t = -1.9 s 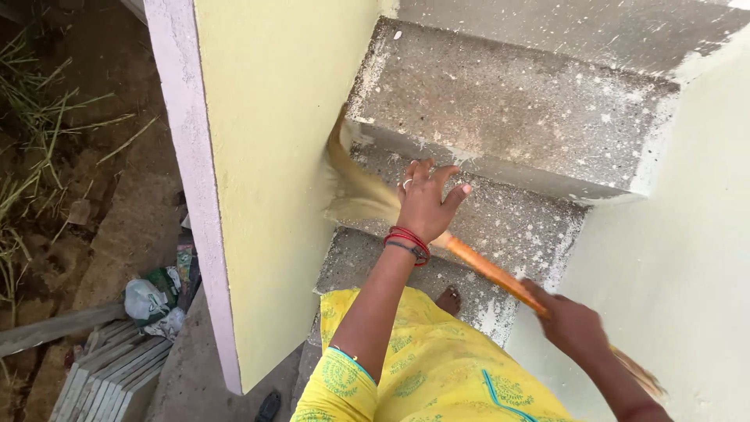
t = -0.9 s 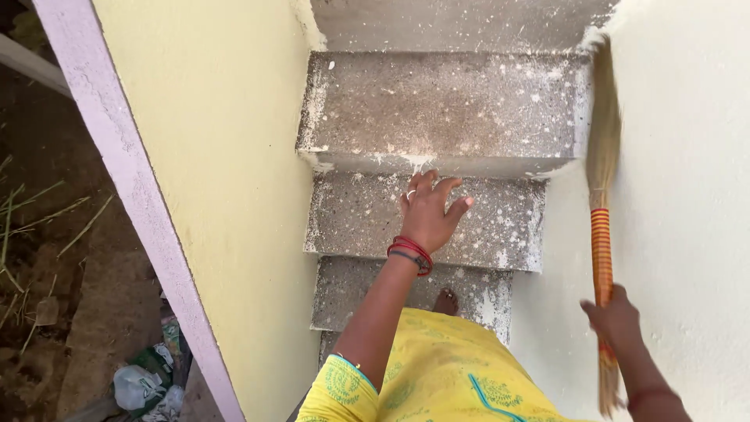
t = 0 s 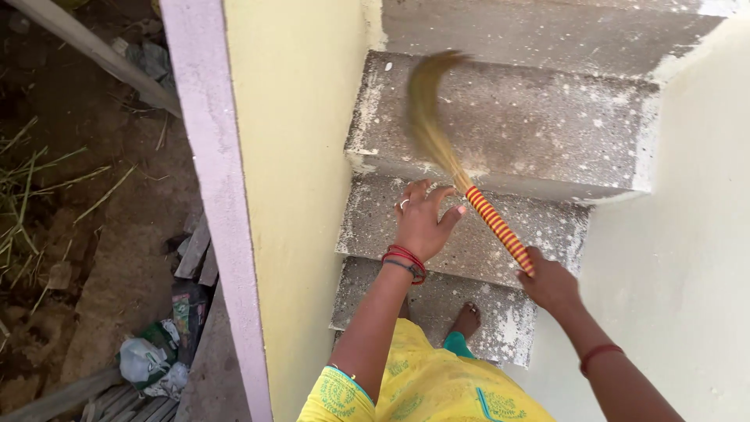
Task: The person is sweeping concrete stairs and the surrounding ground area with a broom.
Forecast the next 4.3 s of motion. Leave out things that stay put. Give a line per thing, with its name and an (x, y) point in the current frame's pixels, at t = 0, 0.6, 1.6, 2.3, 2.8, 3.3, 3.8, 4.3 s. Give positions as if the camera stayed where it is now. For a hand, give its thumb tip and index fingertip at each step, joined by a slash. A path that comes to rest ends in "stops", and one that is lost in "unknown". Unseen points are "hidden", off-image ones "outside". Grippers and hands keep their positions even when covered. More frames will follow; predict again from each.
grass broom with red and yellow striped handle: (473, 195) (416, 237) (419, 198) (562, 344) (573, 385) (558, 345) (544, 354) (482, 341)
left hand: (463, 210)/(451, 189) (410, 214)/(399, 197) (403, 261)/(394, 246) (492, 338)/(483, 317) (524, 363)/(519, 339) (506, 359)/(499, 336) (484, 354)/(476, 332) (469, 355)/(460, 333)
right hand: (520, 274)/(533, 252) (479, 289)/(474, 268) (455, 263)/(456, 225) (553, 419)/(575, 395) outside (542, 409)/(561, 389) outside/(555, 407) outside/(519, 390)

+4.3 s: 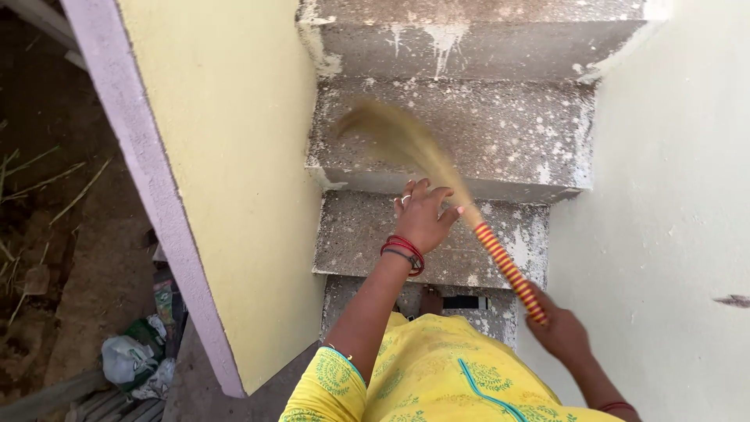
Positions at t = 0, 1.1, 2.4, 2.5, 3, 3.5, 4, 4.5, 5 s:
grass broom with red and yellow striped handle: (483, 231) (441, 143) (430, 270) (469, 247) (443, 235) (392, 193) (459, 186) (433, 251) (404, 187)
left hand: (461, 212)/(449, 194) (379, 197)/(374, 191) (393, 200)/(386, 192) (401, 197)/(396, 188) (397, 212)/(393, 204) (382, 216)/(376, 206) (378, 213)/(373, 202) (410, 241)/(399, 229) (415, 264)/(401, 252)
right hand: (527, 319)/(534, 281) (499, 200)/(494, 168) (532, 314)/(500, 283) (556, 315)/(538, 281) (531, 287)/(518, 257) (476, 220)/(451, 200) (537, 256)/(533, 218) (539, 272)/(515, 246) (481, 209)/(459, 191)

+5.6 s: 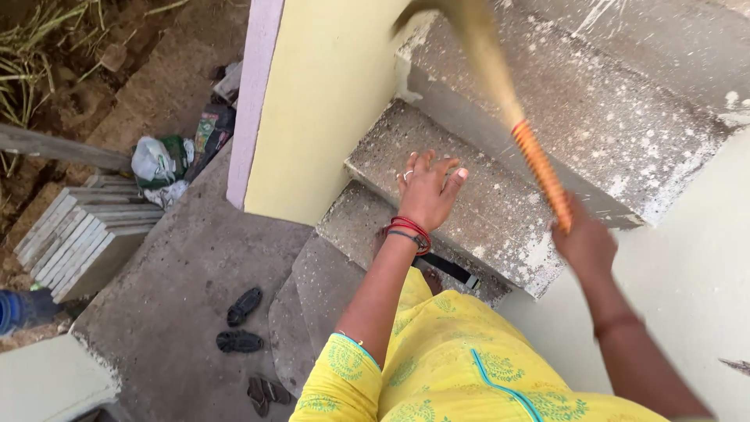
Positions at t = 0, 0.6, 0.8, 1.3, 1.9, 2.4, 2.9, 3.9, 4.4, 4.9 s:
grass broom with red and yellow striped handle: (520, 128) (480, 199) (532, 110) (457, 234) (489, 299) (488, 345) (488, 339) (455, 276) (464, 226) (457, 235)
left hand: (465, 174)/(455, 161) (453, 209)/(444, 198) (456, 211)/(448, 197) (474, 197)/(464, 182) (449, 284)/(457, 269) (437, 321)/(446, 305) (449, 337)/(453, 320) (408, 303)/(407, 286) (375, 274)/(373, 260) (363, 258)/(361, 246)
right hand: (551, 224)/(571, 192) (547, 280)/(550, 244) (554, 205)/(574, 175) (510, 274)/(491, 243) (447, 370)/(476, 362) (436, 401)/(464, 397) (442, 397)/(469, 391) (455, 352)/(469, 330) (491, 295)/(495, 270) (492, 303)/(496, 281)

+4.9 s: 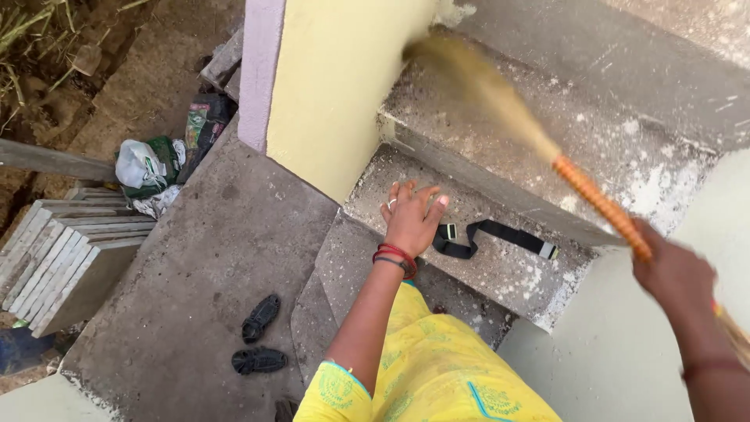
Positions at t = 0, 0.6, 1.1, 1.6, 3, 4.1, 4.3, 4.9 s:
grass broom with red and yellow striped handle: (561, 165) (484, 235) (480, 137) (468, 273) (532, 234) (462, 144) (443, 210) (459, 145)
left hand: (446, 202)/(436, 190) (475, 212)/(464, 198) (470, 212)/(461, 196) (493, 216)/(481, 200) (556, 281)/(545, 273) (482, 204)/(469, 188) (464, 197)/(453, 184) (452, 196)/(442, 181)
right hand: (636, 249)/(636, 218) (579, 310)/(563, 277) (496, 197)/(502, 174) (536, 370)/(533, 317) (549, 372)/(569, 330) (482, 212)/(496, 190) (478, 266)/(481, 238) (483, 213)/(492, 190)

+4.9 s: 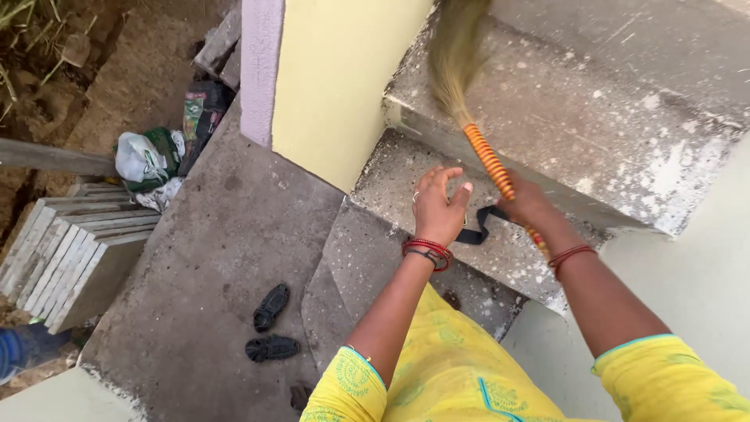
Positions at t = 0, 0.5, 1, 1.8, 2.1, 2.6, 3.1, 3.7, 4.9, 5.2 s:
grass broom with red and yellow striped handle: (471, 130) (515, 215) (464, 297) (517, 365) (507, 359) (517, 352) (515, 356) (463, 296) (358, 295) (377, 312)
black strap with buckles: (483, 216) (483, 216) (483, 216) (483, 216) (483, 216) (483, 216) (472, 214) (446, 248) (238, 323) (316, 360)
left hand: (468, 188)/(457, 172) (444, 232)/(423, 214) (464, 294)/(448, 270) (447, 294)/(448, 270) (459, 265)/(461, 242) (457, 240)/(455, 238) (473, 242)/(470, 210) (437, 263)/(431, 252) (271, 308)/(269, 308) (330, 347)/(326, 345)
right hand: (497, 201)/(506, 176) (544, 310)/(562, 272) (507, 384)/(513, 346) (475, 411)/(497, 410) (461, 407)/(488, 402) (472, 396)/(495, 400) (469, 405)/(492, 404) (445, 361)/(467, 346) (350, 350)/(361, 340) (369, 367)/(378, 353)

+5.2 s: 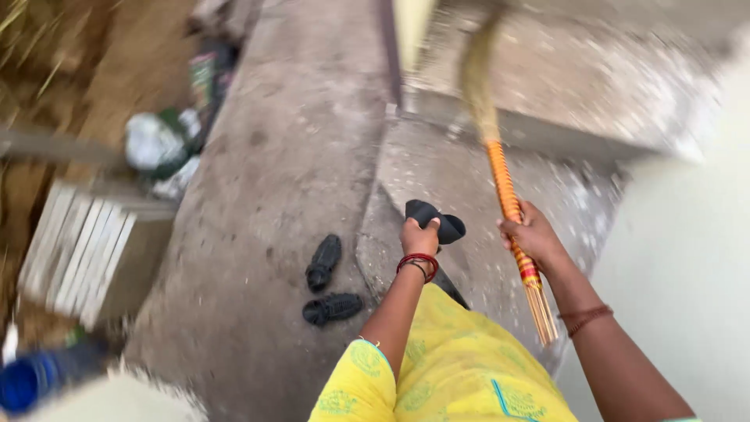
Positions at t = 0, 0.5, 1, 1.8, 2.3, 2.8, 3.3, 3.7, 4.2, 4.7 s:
grass broom with red and yellow striped handle: (495, 149) (618, 266) (664, 420) (689, 250) (703, 200) (562, 137) (527, 63) (483, 168) (485, 73) (524, 198)
black strap with buckles: (431, 219) (570, 286) outside outside hidden hidden hidden hidden hidden hidden
left hand: (438, 217)/(428, 221) (541, 331)/(539, 320) outside (644, 279)/(632, 279) (574, 225)/(580, 201) (504, 189)/(500, 164) (460, 132)/(454, 114) (464, 133)/(458, 115) (462, 149)/(457, 130) (480, 161)/(475, 142)
right hand: (498, 221)/(503, 207) (555, 364)/(596, 342) outside (627, 297)/(647, 286) (644, 258)/(658, 252) (569, 224)/(580, 197) (569, 127)/(566, 104) (565, 233)/(543, 199) (509, 134)/(516, 113) (561, 292)/(572, 257)

